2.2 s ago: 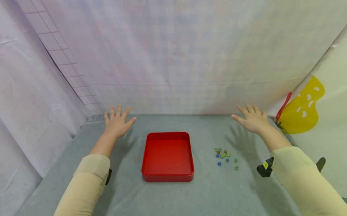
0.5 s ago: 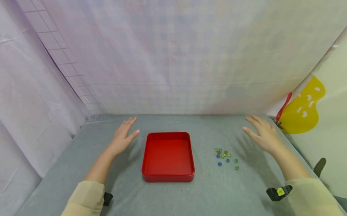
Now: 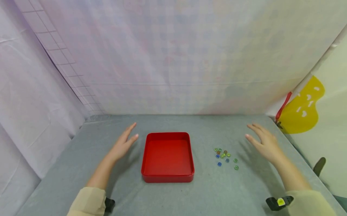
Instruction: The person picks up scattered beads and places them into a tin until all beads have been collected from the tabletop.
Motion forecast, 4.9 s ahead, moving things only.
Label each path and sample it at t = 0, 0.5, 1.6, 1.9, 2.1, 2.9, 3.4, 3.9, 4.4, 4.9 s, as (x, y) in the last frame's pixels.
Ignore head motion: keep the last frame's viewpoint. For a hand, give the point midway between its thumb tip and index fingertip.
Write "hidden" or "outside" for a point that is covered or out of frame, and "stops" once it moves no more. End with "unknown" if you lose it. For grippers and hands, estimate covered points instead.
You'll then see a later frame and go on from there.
green glass bead: (236, 160) (236, 160) (236, 160) (236, 160) (236, 160) (236, 160) (235, 160) (236, 159) (237, 157) (232, 150)
left hand: (143, 128) (144, 132) (146, 140) (148, 142) (148, 143) (151, 147) unknown
right hand: (250, 129) (248, 138) (243, 150) (242, 153) (240, 154) (238, 158) (238, 159) (238, 158) (240, 156) (235, 150)

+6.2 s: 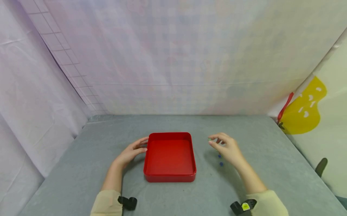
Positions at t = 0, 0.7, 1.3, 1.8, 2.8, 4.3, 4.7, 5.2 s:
green glass bead: (209, 139) (199, 138) (192, 138) (188, 142) (183, 147) (161, 172) stops
right hand: (213, 139) (203, 138) (197, 138) (193, 143) (188, 146) (190, 144) (196, 140) (203, 138)

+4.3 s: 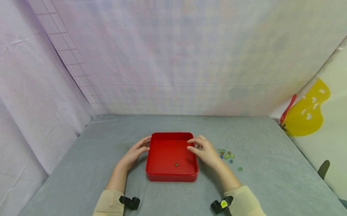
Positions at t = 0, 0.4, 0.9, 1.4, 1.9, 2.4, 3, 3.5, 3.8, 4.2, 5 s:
right hand: (192, 144) (198, 141) (205, 138) (213, 140) (223, 139) (230, 143) (234, 147) (235, 150) (235, 152) stops

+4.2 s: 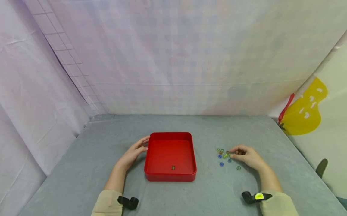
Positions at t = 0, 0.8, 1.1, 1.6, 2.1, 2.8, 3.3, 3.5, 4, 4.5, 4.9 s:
yellow-green glass bead: (230, 154) (230, 154) (230, 153) (230, 152) (228, 150) (223, 145) (219, 144) (216, 144) (209, 145) (200, 149) (193, 152)
right hand: (234, 152) (233, 153) (233, 152) (233, 151) (232, 148) (226, 145) (222, 144) (220, 144) (213, 146) (204, 149) (197, 153)

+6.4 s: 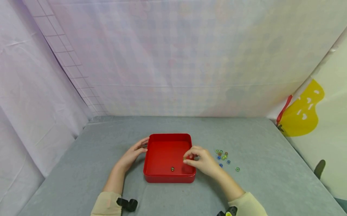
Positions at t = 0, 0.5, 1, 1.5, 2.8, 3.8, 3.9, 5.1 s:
yellow-green glass bead: (183, 162) (179, 171) stops

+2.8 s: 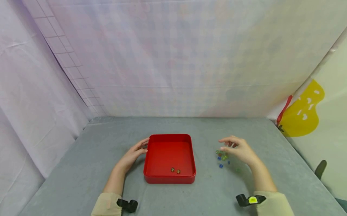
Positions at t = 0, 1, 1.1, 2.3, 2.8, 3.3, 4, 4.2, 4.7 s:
brownish glass bead: (226, 154) (226, 154) (226, 154) (226, 154) (227, 154) (225, 152) (223, 148) (222, 148) (218, 146)
right hand: (224, 144) (231, 149) (231, 149) (230, 153) (230, 153) (229, 151) (227, 148) (225, 147) (221, 146)

